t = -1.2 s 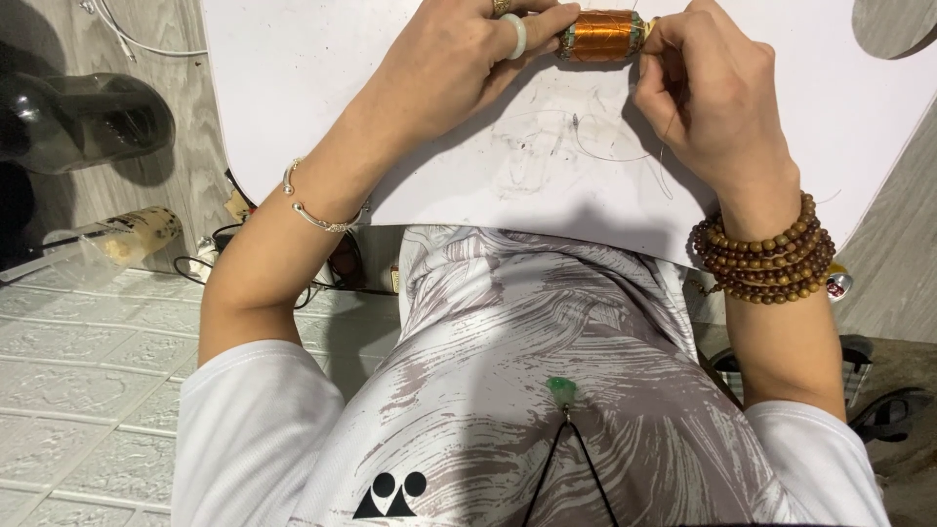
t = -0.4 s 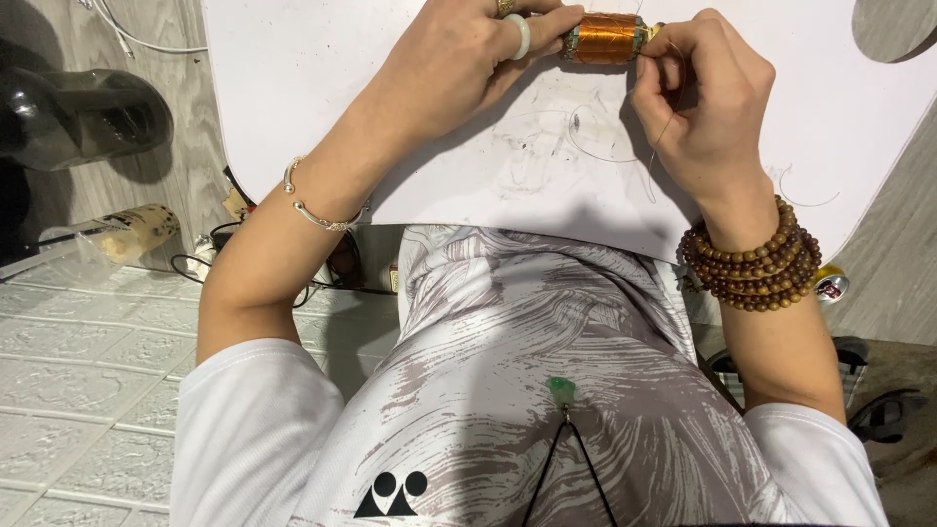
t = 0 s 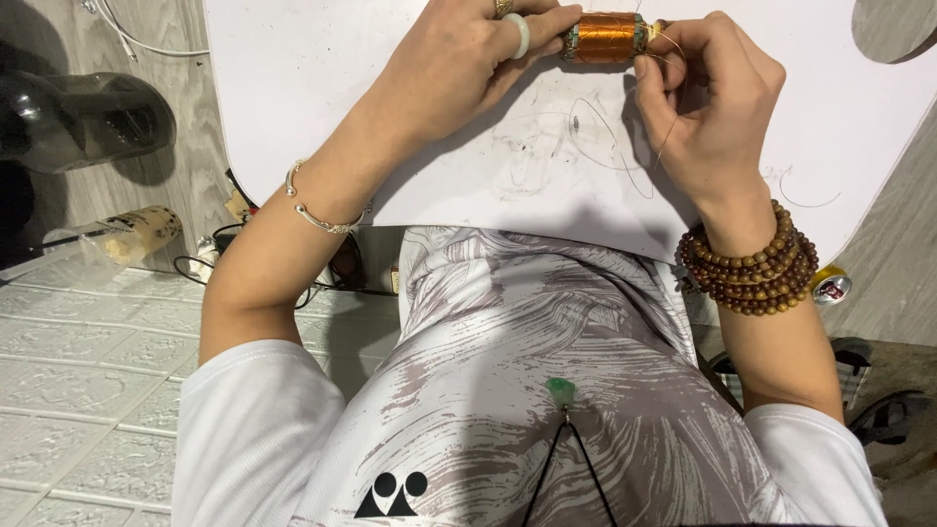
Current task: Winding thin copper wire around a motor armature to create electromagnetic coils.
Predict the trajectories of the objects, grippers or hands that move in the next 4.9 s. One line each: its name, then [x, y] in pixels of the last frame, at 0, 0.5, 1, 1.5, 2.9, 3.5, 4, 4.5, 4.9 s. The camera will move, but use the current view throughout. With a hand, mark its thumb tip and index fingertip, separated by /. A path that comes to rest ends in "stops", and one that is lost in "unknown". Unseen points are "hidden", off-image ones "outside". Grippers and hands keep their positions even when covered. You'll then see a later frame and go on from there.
left hand: [551, 49]/[571, 18] [557, 49]/[576, 20] [557, 49]/[576, 20] [563, 55]/[576, 19] [578, 54]/[569, 45] [574, 52]/[575, 29] [567, 57]/[567, 37] [568, 54]/[571, 22] [567, 50]/[564, 38]

